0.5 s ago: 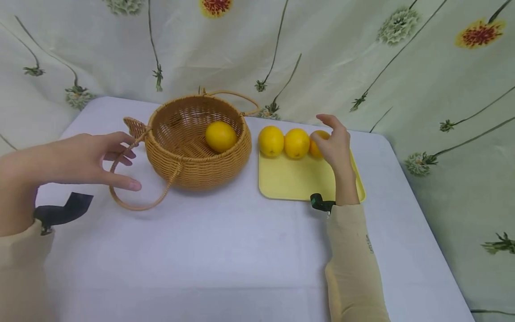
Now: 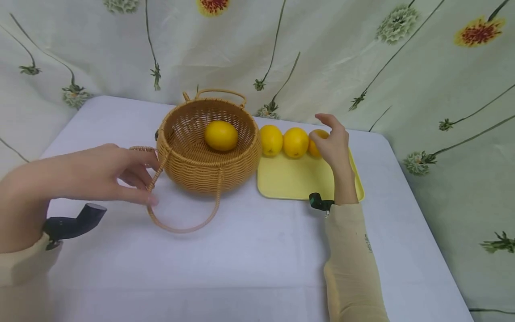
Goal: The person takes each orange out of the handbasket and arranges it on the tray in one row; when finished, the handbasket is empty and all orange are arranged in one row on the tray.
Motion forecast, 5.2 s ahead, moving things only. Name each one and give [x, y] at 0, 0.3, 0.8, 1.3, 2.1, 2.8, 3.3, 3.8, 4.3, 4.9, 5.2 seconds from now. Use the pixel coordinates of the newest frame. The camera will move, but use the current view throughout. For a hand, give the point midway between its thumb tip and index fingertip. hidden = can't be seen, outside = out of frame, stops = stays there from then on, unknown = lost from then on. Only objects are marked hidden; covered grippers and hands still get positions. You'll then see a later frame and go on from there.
orange: [221, 136] [221, 136] [221, 136] [221, 136] [221, 136] [216, 136] [208, 143] [206, 146] [204, 150] [203, 133] [210, 127]
left hand: [150, 186] [156, 128] [169, 123] [166, 123] stops
right hand: [304, 124] [304, 124] [300, 124] [272, 117] [213, 110] [202, 127] [201, 138] [201, 140] [198, 149] [199, 133] [206, 124]

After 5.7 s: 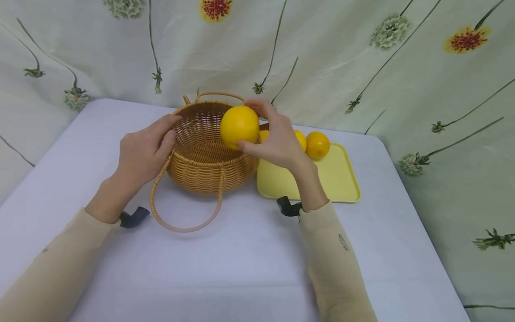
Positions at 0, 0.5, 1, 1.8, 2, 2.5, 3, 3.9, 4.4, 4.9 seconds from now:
wicker handbasket: [210, 148] [212, 148] [214, 148] [215, 148] [215, 148] [213, 147] [207, 148] [181, 149] [183, 149] [170, 145]
orange: [240, 128] [269, 123] [319, 126] [347, 140] [342, 149] stops
left hand: [166, 124] [170, 124] [168, 124] [169, 124] [170, 124] [177, 135] [163, 154] [116, 130] [146, 163] [117, 143]
right hand: [232, 124] [263, 121] [310, 123] [339, 136] [333, 142] [331, 143] stops

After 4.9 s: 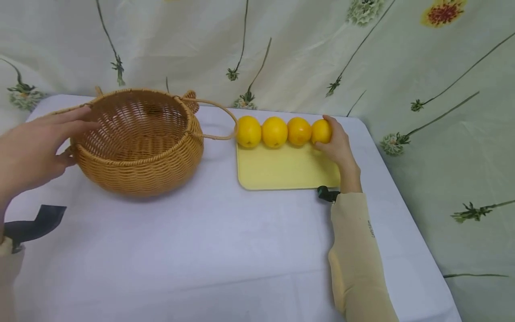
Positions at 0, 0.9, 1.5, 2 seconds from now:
wicker handbasket: [138, 142] [135, 135] [132, 131] [129, 127]
left hand: [74, 144] [63, 133] [65, 126] [62, 124]

